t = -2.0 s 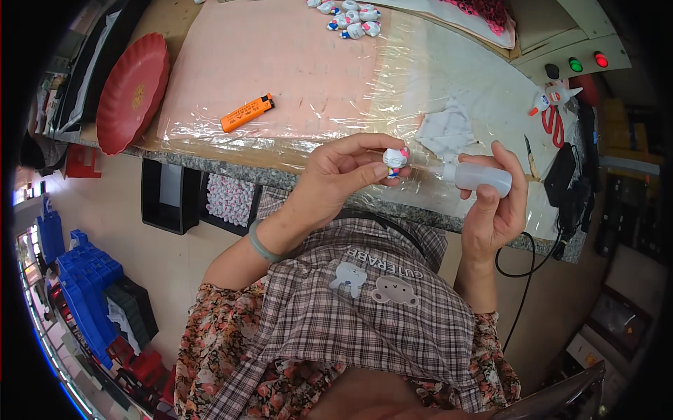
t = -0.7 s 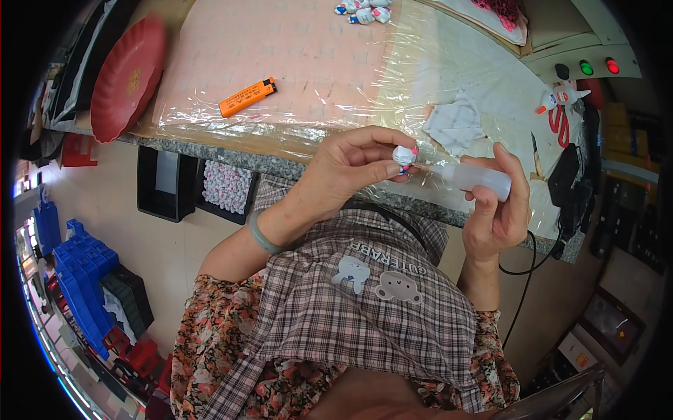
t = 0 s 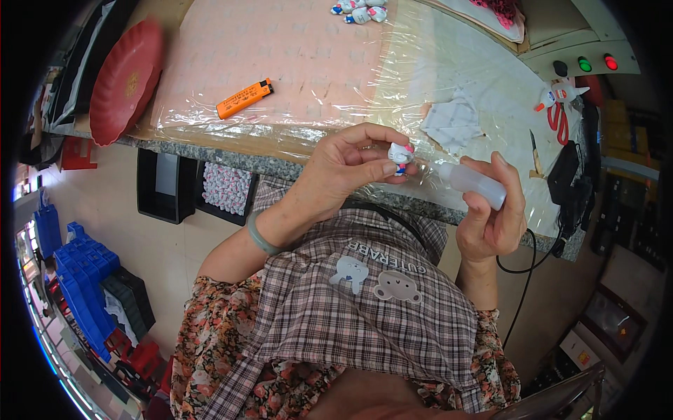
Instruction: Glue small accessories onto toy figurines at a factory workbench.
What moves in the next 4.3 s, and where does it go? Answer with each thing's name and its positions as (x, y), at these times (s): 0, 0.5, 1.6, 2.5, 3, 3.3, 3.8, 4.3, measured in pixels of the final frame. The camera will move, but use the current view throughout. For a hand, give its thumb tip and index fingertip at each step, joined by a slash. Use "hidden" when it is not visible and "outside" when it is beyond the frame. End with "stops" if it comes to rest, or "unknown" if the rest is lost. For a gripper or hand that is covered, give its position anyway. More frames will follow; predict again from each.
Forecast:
translucent glue bottle: (474, 184) (470, 184) (473, 184) (474, 185) (472, 183) (471, 186) (485, 177) (509, 93)
white and blue cat figurine: (401, 157) (397, 155) (398, 155) (396, 156) (397, 151) (399, 157) (399, 154) (395, 128)
left hand: (395, 163)/(406, 141) (394, 161)/(403, 138) (393, 159)/(404, 141) (389, 156)/(402, 140) (390, 154)/(403, 134) (391, 159)/(405, 138) (391, 155)/(408, 136) (387, 131)/(398, 111)
right hand: (463, 196)/(496, 156) (466, 194)/(494, 152) (463, 191)/(494, 157) (462, 190)/(495, 160) (458, 192)/(492, 158) (460, 191)/(487, 157) (483, 183)/(503, 150) (492, 86)/(498, 77)

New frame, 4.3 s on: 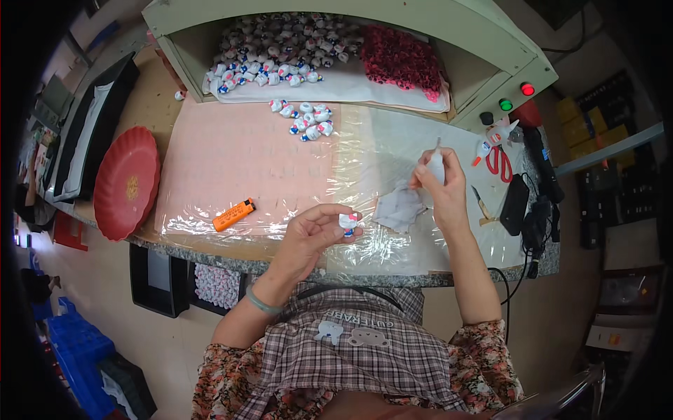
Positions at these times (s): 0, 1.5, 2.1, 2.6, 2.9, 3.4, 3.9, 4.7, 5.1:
translucent glue bottle: (435, 166) (407, 127) (415, 169) (440, 200) (421, 171) (413, 174) (415, 176) (395, 221) (392, 225)
white cloth rag: (400, 207) (400, 207) (400, 207) (425, 203) stops
handful of small pink accessories: hidden (388, 131) (372, 179) stops
tiny pink and black accessory: hidden hidden hidden hidden hidden hidden (388, 180) (357, 233) (357, 233)
left hand: (343, 228)/(350, 210) (342, 229)/(349, 209) (343, 229)/(349, 210) (342, 231)/(349, 210) (342, 228)/(348, 211) (342, 229)/(349, 209) (342, 228)/(348, 207) (350, 237)/(355, 214) (354, 238)/(358, 218)
right hand: (420, 166)/(425, 155) (385, 139)/(382, 134) (392, 178)/(389, 171) (435, 205)/(435, 193) (405, 173)/(404, 164) (398, 174)/(400, 167) (397, 182)/(396, 177) (367, 231)/(376, 226) (364, 233)/(374, 226)

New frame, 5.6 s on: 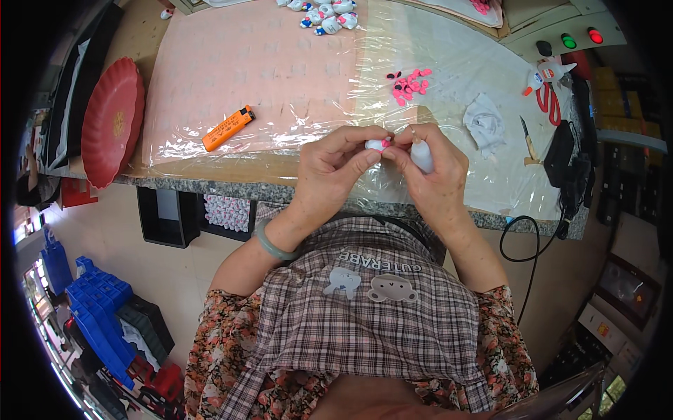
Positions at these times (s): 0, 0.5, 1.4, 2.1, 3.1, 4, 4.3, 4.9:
translucent glue bottle: (422, 154) (418, 150) (412, 163) (406, 158) (425, 139) (411, 158) (418, 158) (441, 158)
white and blue cat figurine: (375, 146) (372, 143) (365, 145) (365, 147) (297, 110) (186, 66) stops
white and blue cat figurine: (329, 25) (329, 25) (329, 25) (329, 25) (329, 25) (329, 25) (329, 25) (282, 16)
red scalloped plate: (113, 123) (113, 123) (113, 123) (113, 123) (113, 123) (161, 87) (174, 84) (174, 84)
tiny pink and black accessory: (382, 150) (380, 144) (371, 150) (372, 148) (303, 113) (183, 66) stops
left hand: (377, 153)/(383, 131) (371, 149)/(377, 130) (357, 156)/(363, 131) (364, 156)/(367, 135) (301, 123)/(296, 94) (186, 119)/(180, 105) (267, 64)/(265, 45) (291, 30)/(293, 3)
right hand: (385, 151)/(402, 140) (381, 149)/(398, 134) (379, 154)/(387, 135) (376, 153)/(386, 145) (391, 137)/(392, 127) (383, 164)/(388, 151) (386, 164)/(390, 152) (405, 157)/(405, 147)

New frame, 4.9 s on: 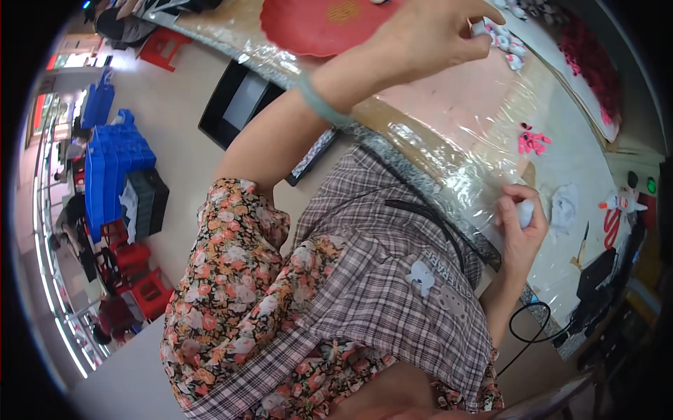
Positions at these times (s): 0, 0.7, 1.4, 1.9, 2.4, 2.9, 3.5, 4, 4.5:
translucent glue bottle: (524, 213) (523, 206) (541, 201) (543, 218) (534, 221) (529, 221) (527, 225) stops
white and blue cat figurine: (480, 29) (469, 155) (472, 173) (473, 175) stops
left hand: (482, 45)/(491, 26) (458, 160)/(471, 140) (466, 179)/(479, 149) (468, 179)/(484, 160) (467, 182)/(483, 164) (470, 185)/(486, 169) (467, 185)/(481, 171) (465, 184)/(479, 165) (466, 182)/(481, 165)
right hand: (499, 196)/(502, 188) (519, 203)/(525, 185) (534, 199)/(551, 178) (543, 222)/(563, 195) (529, 225)/(552, 200) (520, 223)/(545, 200) (513, 229)/(546, 208) unknown

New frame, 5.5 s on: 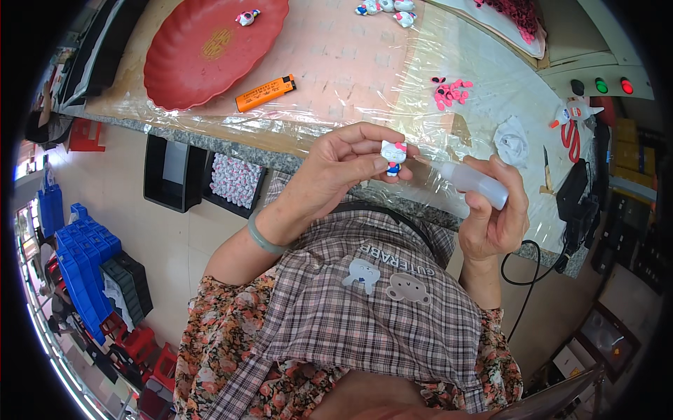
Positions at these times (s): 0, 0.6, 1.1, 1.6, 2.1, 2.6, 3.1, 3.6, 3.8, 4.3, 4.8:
translucent glue bottle: (476, 184) (473, 185) (494, 176) (499, 132) (481, 117) (455, 113) (478, 116) (459, 156) (450, 161) (440, 171) (436, 166)
tiny pink and black accessory: hidden hidden hidden hidden hidden hidden (443, 107) (413, 156) (407, 160) (407, 160) (400, 152)
left hand: (386, 157)/(404, 139) (387, 155)/(405, 133) (387, 157)/(405, 136) (379, 152)/(398, 129) (381, 151)/(399, 129) (384, 151)/(402, 131) (386, 153)/(403, 131) (395, 160)/(406, 134) (397, 163)/(408, 137) (400, 164)/(409, 142) (392, 159)/(400, 136)
right hand: (460, 193)/(493, 158) (454, 195)/(487, 158) (494, 183)/(509, 144) (482, 132)/(495, 123) (455, 112)/(463, 104) (446, 113)/(451, 100) (454, 113)/(455, 110) (425, 155)/(426, 150) (419, 159)/(421, 155) (413, 163)/(425, 160) (405, 158)/(419, 151)

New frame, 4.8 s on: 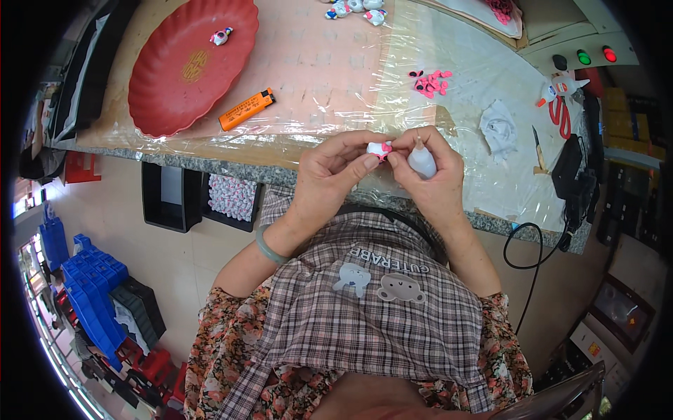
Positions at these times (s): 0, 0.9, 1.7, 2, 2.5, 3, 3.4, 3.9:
translucent glue bottle: (422, 161) (418, 165) (415, 157) (420, 156) (419, 149) (461, 155) (464, 160) (465, 161)
white and blue cat figurine: (379, 150) (380, 156) (375, 150) (376, 150) (372, 146) (204, 77) (197, 83) (197, 83)
white and blue cat figurine: (338, 10) (338, 10) (338, 10) (338, 10) (338, 10) (338, 10) (338, 10) (357, 63)
tiny pink and black accessory: (385, 151) (387, 156) (381, 150) (380, 154) (378, 149) (274, 105) (199, 83) (199, 83)
left hand: (376, 160)/(382, 136) (380, 164)/(383, 144) (374, 159)/(378, 136) (370, 159)/(375, 136) (370, 156)/(373, 133) (209, 78)/(208, 59) (334, 21)/(337, 3) (361, 73)/(365, 49)
right hand: (390, 157)/(403, 148) (390, 159)/(400, 150) (386, 154)/(394, 144) (392, 153)/(396, 145) (390, 147)/(392, 138) (433, 151)/(432, 136) (435, 157)/(435, 144) (456, 163)/(464, 138)

